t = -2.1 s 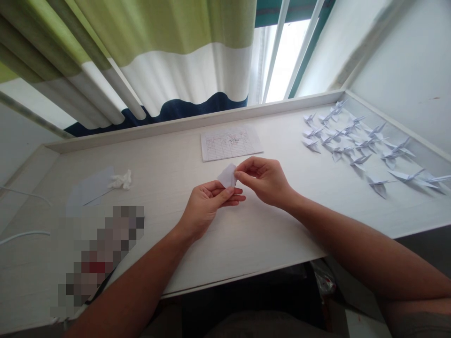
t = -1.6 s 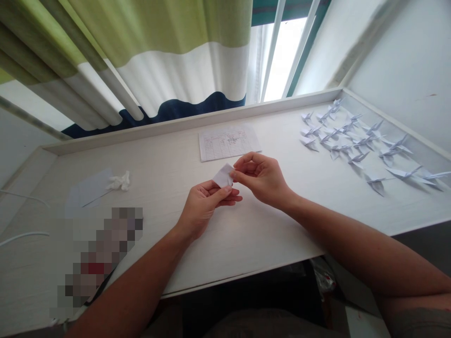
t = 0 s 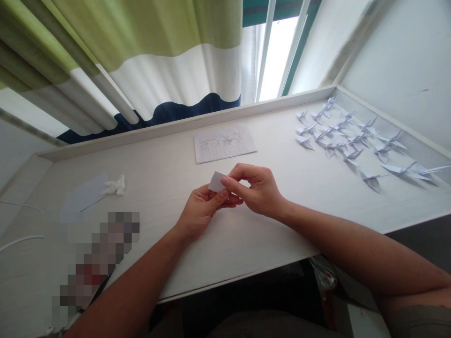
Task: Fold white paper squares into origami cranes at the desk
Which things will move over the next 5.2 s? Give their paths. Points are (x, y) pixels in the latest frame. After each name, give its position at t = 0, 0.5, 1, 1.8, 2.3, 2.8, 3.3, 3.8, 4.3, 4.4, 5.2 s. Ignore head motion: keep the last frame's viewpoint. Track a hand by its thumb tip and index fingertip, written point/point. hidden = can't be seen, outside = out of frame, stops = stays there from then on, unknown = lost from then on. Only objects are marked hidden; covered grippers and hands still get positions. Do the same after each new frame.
small folded white origami paper: (218, 182) (222, 189) (217, 186) (221, 189) (222, 194) (223, 189) (212, 187) (214, 190) (215, 192) (215, 189) (219, 182)
left hand: (232, 189)/(233, 193) (232, 193)/(223, 180) (223, 186)/(216, 185) (224, 193)/(221, 187) (226, 195)/(223, 190) (226, 184)/(226, 189) (206, 173)/(215, 192) (217, 179)/(216, 195) (218, 180)/(221, 190) (220, 182)/(223, 186) (234, 190)/(231, 187)
right hand: (220, 180)/(228, 189) (217, 185)/(231, 195) (221, 184)/(221, 192) (225, 191)/(220, 193) (223, 193)/(226, 196) (219, 180)/(227, 185) (217, 189)/(230, 201) (215, 192)/(228, 206) (220, 191)/(214, 183) (220, 187)/(217, 179) (222, 179)/(225, 180)

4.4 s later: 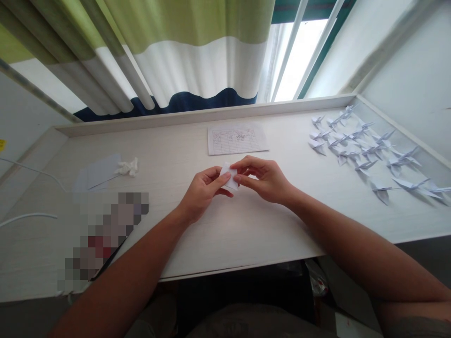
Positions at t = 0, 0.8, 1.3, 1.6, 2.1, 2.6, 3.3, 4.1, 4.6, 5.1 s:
small folded white origami paper: (229, 179) (232, 174) (232, 173) (231, 172) (232, 173) (231, 174) (236, 175) (241, 185) (241, 181) (239, 174)
left hand: (235, 173)/(237, 178) (247, 183)/(243, 180) (248, 185)/(243, 180) (247, 184)/(242, 180) (245, 185)/(241, 183) (245, 183)/(243, 185) (242, 181)/(236, 186) (241, 181)/(240, 187) (243, 188)/(237, 189) (237, 174)/(236, 180)
right hand: (233, 179)/(231, 171) (236, 172)/(239, 173) (237, 170)/(240, 172) (238, 170)/(241, 172) (235, 170)/(240, 167) (235, 173)/(239, 166) (233, 179)/(241, 176) (238, 178)/(240, 181) (239, 165)/(236, 169) (236, 171)/(239, 177)

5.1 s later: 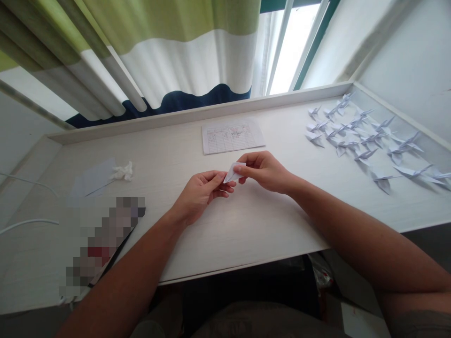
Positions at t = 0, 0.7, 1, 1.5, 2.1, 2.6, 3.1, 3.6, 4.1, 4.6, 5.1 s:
left hand: (231, 173)/(232, 178) (236, 180)/(237, 180) (234, 178)/(235, 177) (236, 180)/(234, 181) (231, 173)/(227, 173) (235, 173)/(231, 181) (240, 180)/(234, 183) (238, 180)/(234, 184) (239, 180)/(233, 184) (242, 183)/(234, 186) (245, 186)/(238, 191)
right hand: (231, 169)/(235, 175) (234, 175)/(234, 175) (233, 172)/(233, 174) (234, 175)/(235, 177) (225, 177)/(236, 181) (226, 178)/(233, 177) (227, 173)/(233, 173) (227, 175)/(232, 176) (227, 174)/(229, 176) (226, 174)/(231, 178) (230, 167)/(236, 180)

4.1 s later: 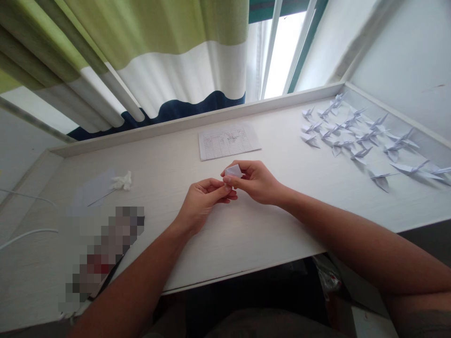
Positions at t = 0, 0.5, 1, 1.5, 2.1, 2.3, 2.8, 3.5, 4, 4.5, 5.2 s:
small folded white origami paper: (233, 174) (233, 174) (236, 180) (227, 171) (229, 176) (228, 179) (218, 174) (222, 178) (222, 178) (218, 177) (218, 173)
left hand: (235, 186)/(230, 189) (237, 188)/(231, 191) (240, 191)/(234, 196) (231, 180)/(227, 187) (225, 175)/(223, 180) (226, 176)/(223, 184) (222, 172)/(218, 183) (227, 177)/(216, 191) (228, 177)/(217, 189) (223, 175)/(215, 190) (224, 177)/(212, 184)
right hand: (222, 181)/(225, 181) (221, 180)/(226, 184) (224, 173)/(231, 185) (223, 173)/(230, 181) (222, 182)/(232, 189) (222, 185)/(233, 192) (217, 193)/(231, 197) (220, 177)/(235, 196) (221, 176)/(233, 192) (219, 178)/(231, 194) (222, 185)/(218, 166)

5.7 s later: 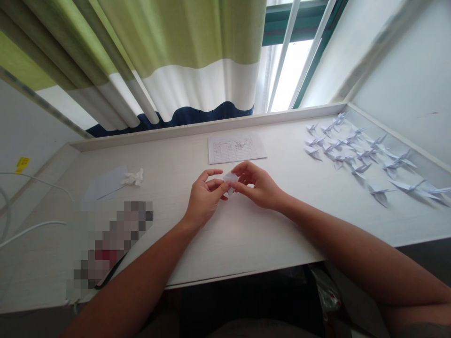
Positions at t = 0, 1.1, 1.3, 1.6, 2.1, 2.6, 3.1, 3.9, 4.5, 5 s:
left hand: (235, 181)/(222, 175) (238, 181)/(223, 180) (233, 185)/(228, 181) (232, 184)/(228, 181) (232, 184)/(230, 181) (231, 180)/(229, 181) (233, 180)/(230, 179) (235, 184)/(230, 177) (235, 182)/(229, 180) (228, 175)/(221, 177)
right hand: (228, 184)/(232, 176) (229, 186)/(238, 184) (233, 185)/(230, 178) (230, 183)/(228, 180) (230, 180)/(232, 181) (228, 185)/(232, 182) (229, 181)/(231, 176) (231, 177)/(232, 178) (229, 182)/(231, 181) (230, 181)/(228, 180)

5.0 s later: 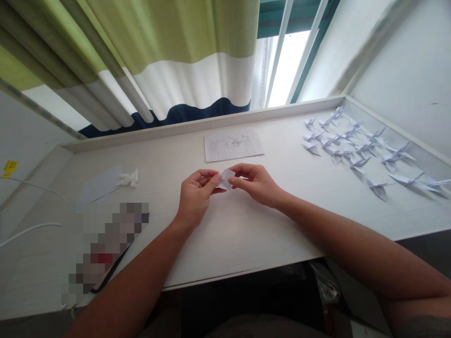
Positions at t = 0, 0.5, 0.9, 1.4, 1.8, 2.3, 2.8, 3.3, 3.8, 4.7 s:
small folded white origami paper: (225, 179) (225, 184) (220, 184) (220, 180) (222, 182) (221, 189) (221, 188) (224, 175) (225, 177) (229, 192)
left hand: (224, 174)/(217, 176) (227, 175)/(222, 178) (223, 173)/(218, 177) (220, 170)/(216, 173) (222, 172)/(218, 174) (226, 175)/(222, 177) (226, 176)/(218, 171) (223, 177)/(219, 171) (221, 173)/(220, 173) (228, 188)/(227, 186)
right hand: (226, 180)/(224, 178) (225, 179)/(225, 179) (226, 184)/(216, 182) (227, 189)/(213, 174) (224, 178)/(227, 184) (220, 188)/(224, 189) (221, 194)/(229, 200) (222, 186)/(226, 184) (227, 182)/(230, 188) (232, 188)/(231, 184)

